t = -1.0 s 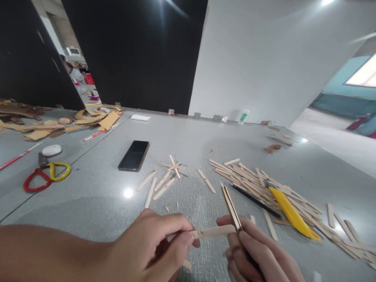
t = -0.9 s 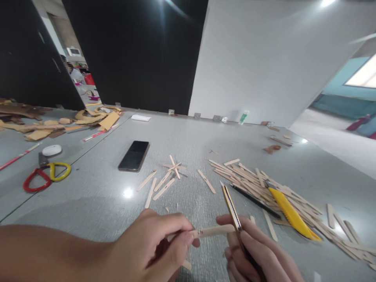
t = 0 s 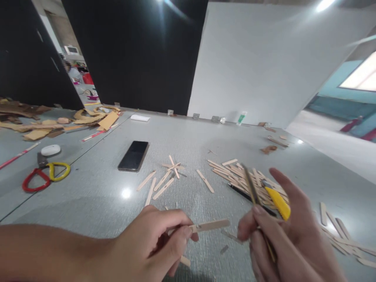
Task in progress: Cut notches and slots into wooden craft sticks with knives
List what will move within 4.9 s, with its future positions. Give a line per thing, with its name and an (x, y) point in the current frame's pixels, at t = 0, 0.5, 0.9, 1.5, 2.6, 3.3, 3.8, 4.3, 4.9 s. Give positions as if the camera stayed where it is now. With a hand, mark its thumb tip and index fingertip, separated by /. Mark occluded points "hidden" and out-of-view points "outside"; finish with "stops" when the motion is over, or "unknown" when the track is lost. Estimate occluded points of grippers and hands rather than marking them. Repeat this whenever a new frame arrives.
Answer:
slim yellow and black utility knife: hidden (283, 254) (271, 254) (256, 275) (255, 278) (254, 268) (252, 260) (246, 259) (244, 270)
notched wooden craft stick: (199, 228) (198, 254) (199, 251) (197, 248) (188, 256) (199, 245) (195, 239) (188, 245) (191, 240)
left hand: (195, 227)/(193, 251) (188, 246)/(188, 250) (191, 244)/(193, 237) (190, 241)/(189, 243) (171, 270)/(166, 274) (190, 244)/(188, 245) (190, 261)/(205, 245) (191, 240)/(195, 233) (191, 239)/(186, 236)

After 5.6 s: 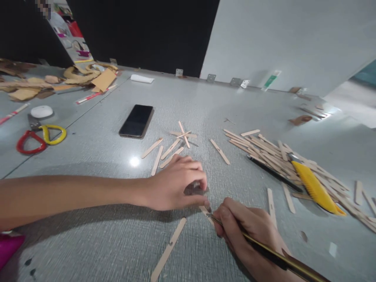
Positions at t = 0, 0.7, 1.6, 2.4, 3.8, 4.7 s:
slim yellow and black utility knife: (269, 253) (275, 257) (270, 232) (228, 225) (220, 200) (224, 196)
notched wooden craft stick: (206, 213) hidden (205, 207) (203, 175) (202, 175) (205, 180)
right hand: (215, 207)/(223, 234) (213, 214)/(222, 238) (209, 206)/(217, 220) (231, 225)/(209, 205) (217, 199)/(200, 201) (222, 199)/(209, 207)

